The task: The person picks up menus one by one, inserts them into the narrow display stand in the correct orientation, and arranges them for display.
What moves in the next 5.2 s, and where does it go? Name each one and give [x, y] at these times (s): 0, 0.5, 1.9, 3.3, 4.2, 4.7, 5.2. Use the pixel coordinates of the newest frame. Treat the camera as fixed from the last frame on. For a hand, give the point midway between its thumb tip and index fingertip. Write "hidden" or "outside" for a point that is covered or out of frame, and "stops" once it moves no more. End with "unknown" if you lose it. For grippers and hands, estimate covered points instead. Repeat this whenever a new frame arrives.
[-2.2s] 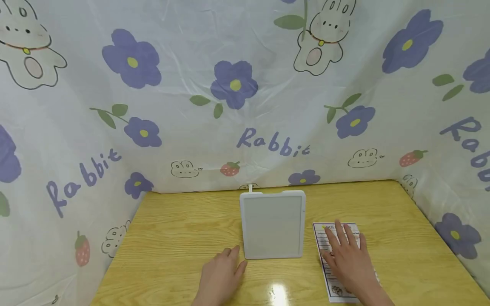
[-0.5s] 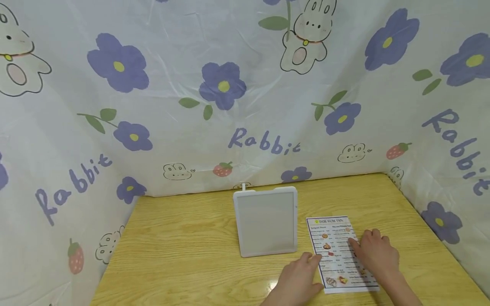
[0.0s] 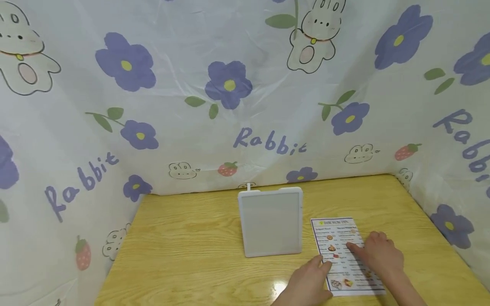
dim sum paper menu: [346, 254] [346, 254] [347, 250] [348, 224] [331, 221] [325, 219] [320, 215]
left hand: [323, 277] [323, 281] [321, 269] [314, 257] [306, 245] [299, 239] [289, 235]

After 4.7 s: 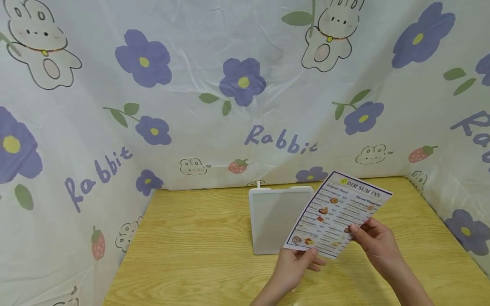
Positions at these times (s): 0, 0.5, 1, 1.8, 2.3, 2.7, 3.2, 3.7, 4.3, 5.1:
dim sum paper menu: [336, 217] [331, 213] [327, 209] [317, 200] [311, 189] [309, 174] [307, 153] [302, 147] [302, 147] [301, 156]
left hand: [309, 237] [300, 232] [288, 228] [275, 219] [264, 207] [257, 190] [255, 169] [258, 173] [260, 178] [253, 174]
right hand: [339, 219] [332, 220] [323, 220] [314, 218] [308, 208] [305, 194] [303, 173] [302, 171] [305, 170] [307, 174]

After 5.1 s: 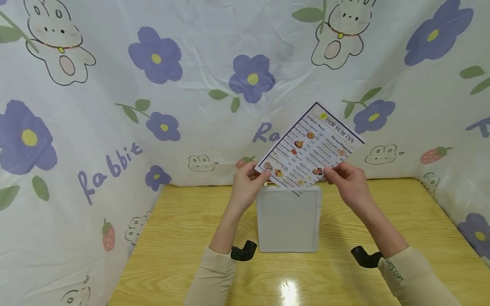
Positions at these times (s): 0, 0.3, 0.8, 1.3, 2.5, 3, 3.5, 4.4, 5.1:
dim sum paper menu: [309, 151] [309, 157] [303, 166] [295, 177] [289, 190] [288, 194] [287, 194] [287, 203] [287, 208]
left hand: [263, 169] [262, 166] [262, 167] [261, 169] [261, 173] [261, 177] [259, 177] [260, 185] [260, 179]
right hand: [315, 169] [315, 171] [313, 173] [306, 179] [304, 188] [304, 187] [303, 182] [302, 184] [303, 188]

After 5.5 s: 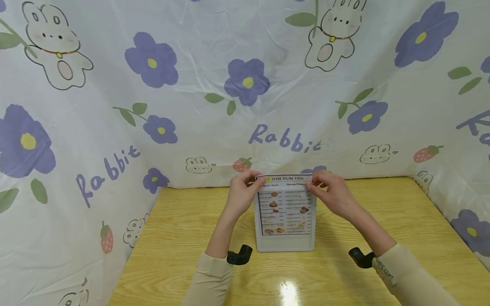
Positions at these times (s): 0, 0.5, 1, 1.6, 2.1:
dim sum paper menu: [285, 206] [286, 210] [286, 213] stops

